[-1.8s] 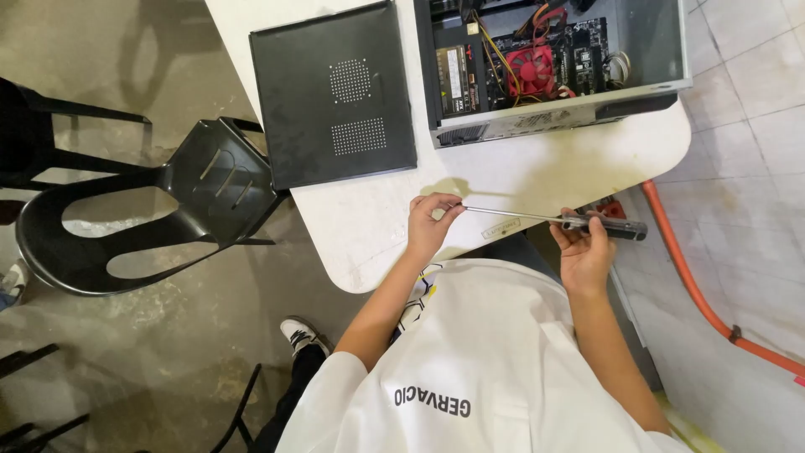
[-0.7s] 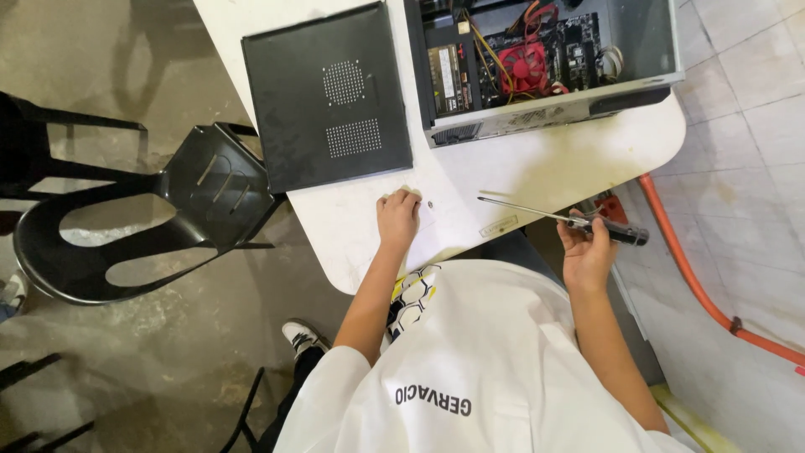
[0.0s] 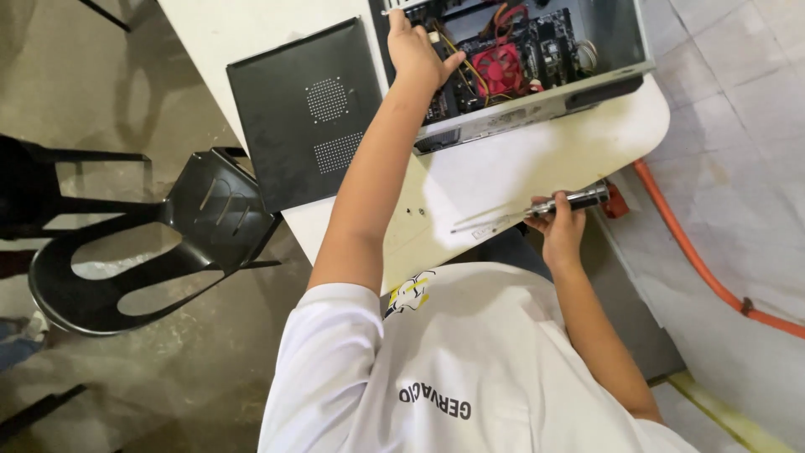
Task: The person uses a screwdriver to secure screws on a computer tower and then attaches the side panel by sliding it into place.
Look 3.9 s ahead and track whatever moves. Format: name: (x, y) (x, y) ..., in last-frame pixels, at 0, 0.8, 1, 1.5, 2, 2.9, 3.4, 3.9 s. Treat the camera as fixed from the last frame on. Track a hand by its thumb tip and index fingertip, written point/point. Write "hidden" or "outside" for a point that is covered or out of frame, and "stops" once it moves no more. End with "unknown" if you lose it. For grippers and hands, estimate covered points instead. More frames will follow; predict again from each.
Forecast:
long screwdriver with black handle: (531, 211) (529, 219) (517, 224) (496, 216) (493, 216) (493, 212) (491, 224) (476, 244)
small dark screw: (409, 210) (409, 210) (409, 210) (418, 210) (415, 211) (412, 206) (404, 219) (431, 210)
left hand: (441, 74)/(460, 47) (404, 174)/(407, 166) (393, 218)/(404, 206) (416, 215)/(416, 209) (415, 214)/(413, 207) (416, 210)/(411, 203) (403, 224)/(404, 215) (435, 219)/(440, 199)
right hand: (559, 193)/(557, 197) (575, 214)/(572, 221) (560, 215)/(558, 221) (535, 209)/(535, 216) (534, 211)/(534, 217) (538, 209)/(534, 213) (561, 227)/(526, 218) (484, 271)/(483, 261)

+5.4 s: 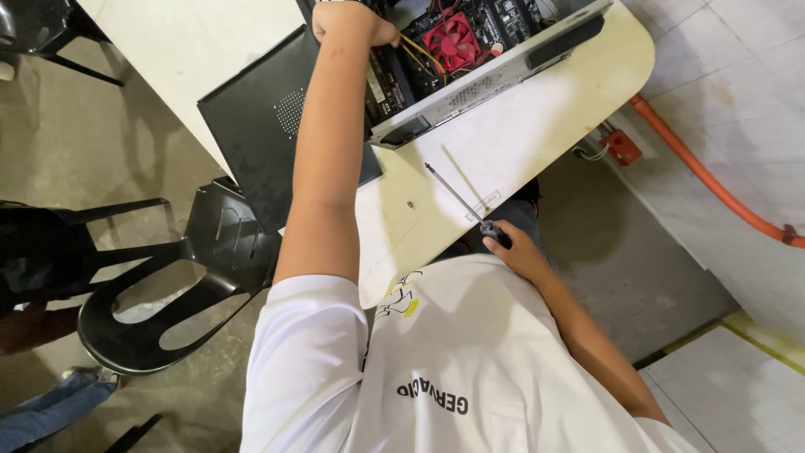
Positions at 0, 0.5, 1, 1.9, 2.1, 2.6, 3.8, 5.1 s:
long screwdriver with black handle: (473, 213) (469, 203) (461, 196) (459, 202) (455, 202) (445, 217) (448, 216) (448, 223)
small dark screw: (426, 165) (419, 159) (411, 152) (407, 160) (404, 160) (402, 162) hidden hidden
right hand: (486, 237)/(484, 229) (484, 228)/(484, 217) (472, 218)/(477, 207) (471, 224)/(476, 215) (467, 229)/(474, 211) (454, 241)/(462, 239) (452, 235)/(460, 237) (442, 240)/(453, 239)

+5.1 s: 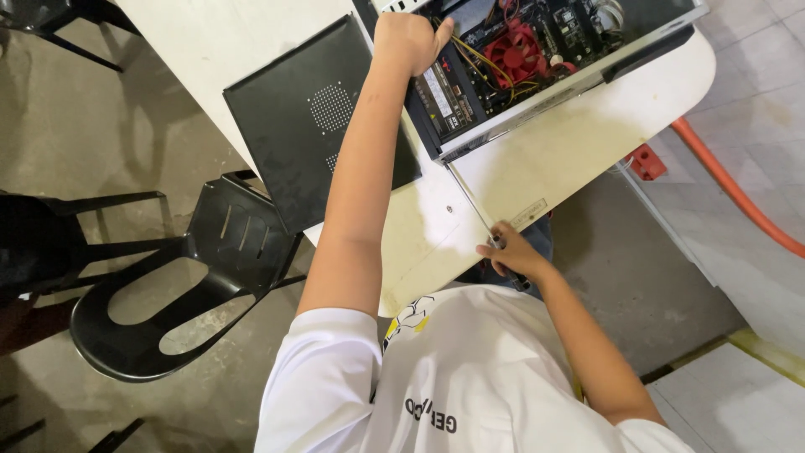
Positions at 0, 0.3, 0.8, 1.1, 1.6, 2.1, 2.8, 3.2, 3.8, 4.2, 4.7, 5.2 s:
long screwdriver with black handle: (487, 226) (486, 227) (490, 219) (481, 226) (486, 218) (489, 224) (488, 223) (487, 229) (486, 232) (476, 235) (482, 228) (576, 177)
left hand: (431, 32)/(451, 21) (446, 26)/(417, 58) (444, 28)/(426, 52) (415, 43)/(455, 17) (440, 36)/(431, 51) (431, 45)/(447, 40) (426, 48)/(449, 35) (412, 59)/(456, 28) (409, 58)/(455, 24) (403, 59)/(448, 25) (424, 51)/(443, 43) (448, 56)/(430, 43)
right hand: (480, 243)/(491, 243) (487, 227)/(482, 243) (490, 225)/(497, 220) (479, 221)/(475, 240) (485, 224)/(488, 218) (481, 206)/(475, 224) (474, 208)/(470, 221) (472, 205)/(472, 224) (465, 201)/(469, 222) (459, 203)/(464, 220) (475, 228)/(468, 223) (559, 172)/(561, 163)

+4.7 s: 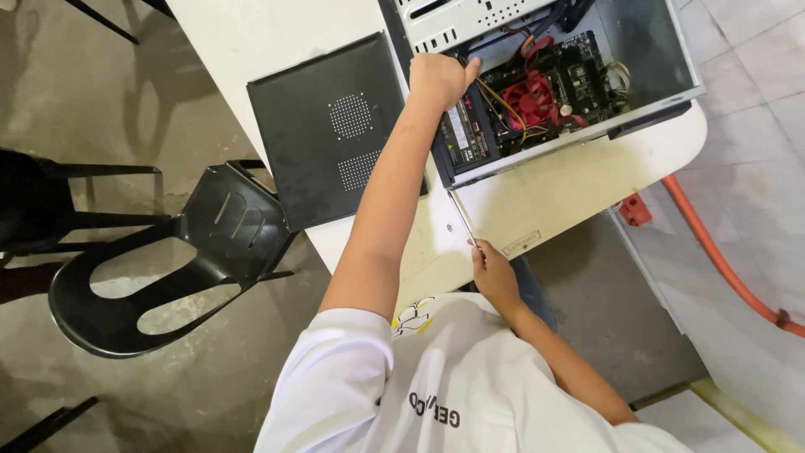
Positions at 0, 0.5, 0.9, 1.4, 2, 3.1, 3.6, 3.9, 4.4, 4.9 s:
long screwdriver with black handle: (481, 252) (576, 217) (597, 139) (596, 193) (558, 216) (565, 238) (570, 236) (573, 239) (585, 233) (575, 226)
small metal screw: hidden hidden hidden hidden (449, 224) (503, 221) (509, 217) (510, 213) (524, 204) (516, 189)
left hand: (449, 78)/(468, 73) (473, 88)/(458, 73) (475, 96)/(454, 97) (452, 119)/(448, 98) (447, 226)/(447, 225) (501, 225)/(497, 219) (505, 221)/(505, 214) (507, 218)/(509, 212) (531, 196)/(508, 163) (475, 95)/(439, 84)
right hand: (475, 251)/(468, 245) (561, 210)/(563, 202) (588, 134)/(616, 105) (585, 194)/(577, 187) (560, 223)/(555, 213) (573, 245)/(561, 237) (581, 244)/(568, 236) (582, 246)/(570, 239) (592, 241)/(579, 234) (581, 233)/(566, 227)

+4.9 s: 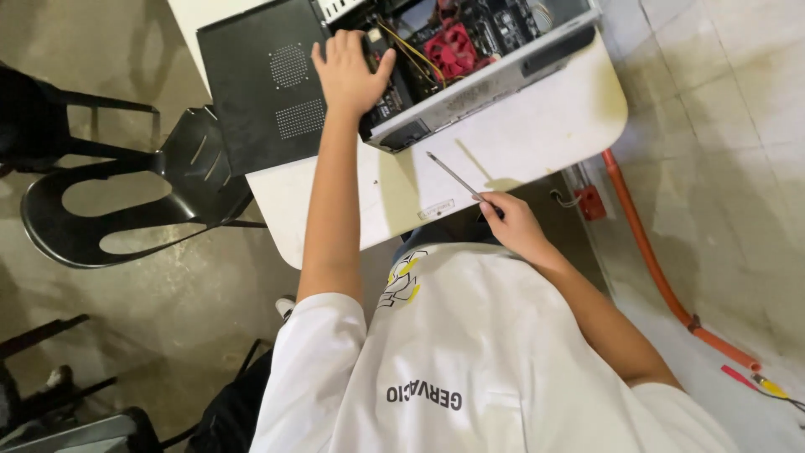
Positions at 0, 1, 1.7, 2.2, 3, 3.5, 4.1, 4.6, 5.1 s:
long screwdriver with black handle: (481, 198) (474, 192) (464, 193) (468, 185) (460, 191) (458, 195) (455, 200) (458, 187) (457, 193)
small metal screw: (429, 154) (426, 150) (419, 148) (430, 129) (424, 136) (423, 147) (417, 150) (424, 134) (420, 139)
left hand: (393, 52)/(365, 38) (409, 46)/(367, 25) (393, 44)/(372, 38) (390, 37)/(374, 30) (391, 43)/(373, 29) (383, 47)/(373, 52) (377, 40)/(365, 49) (393, 38)/(370, 22) (391, 36)/(371, 19)
right hand: (483, 204)/(474, 198) (478, 198)/(472, 194) (466, 198)/(462, 192) (469, 192)/(465, 186) (461, 195)/(458, 188) (456, 200)/(455, 194) (455, 204)/(452, 197) (460, 197)/(458, 186) (461, 204)/(458, 194)

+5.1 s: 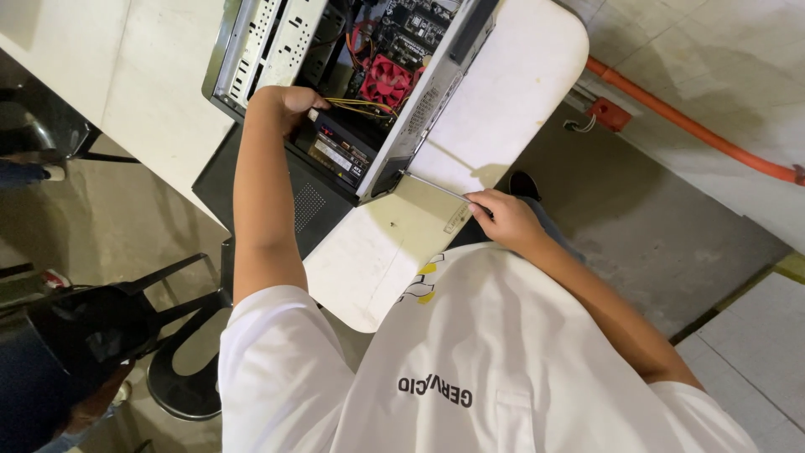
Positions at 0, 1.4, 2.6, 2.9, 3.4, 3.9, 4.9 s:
long screwdriver with black handle: (465, 198) (463, 192) (470, 210) (471, 212) (467, 219) (473, 215) (473, 214)
left hand: (330, 107)/(308, 102) (328, 106)/(306, 113) (328, 106)/(311, 111) (330, 107)/(318, 116) (334, 106)/(313, 105) stops
right hand: (474, 206)/(467, 198) (468, 199)/(463, 191) (471, 207)/(459, 192) (464, 207)/(456, 215) (453, 214)/(446, 216) (458, 199)/(465, 214) (495, 244)/(478, 211)

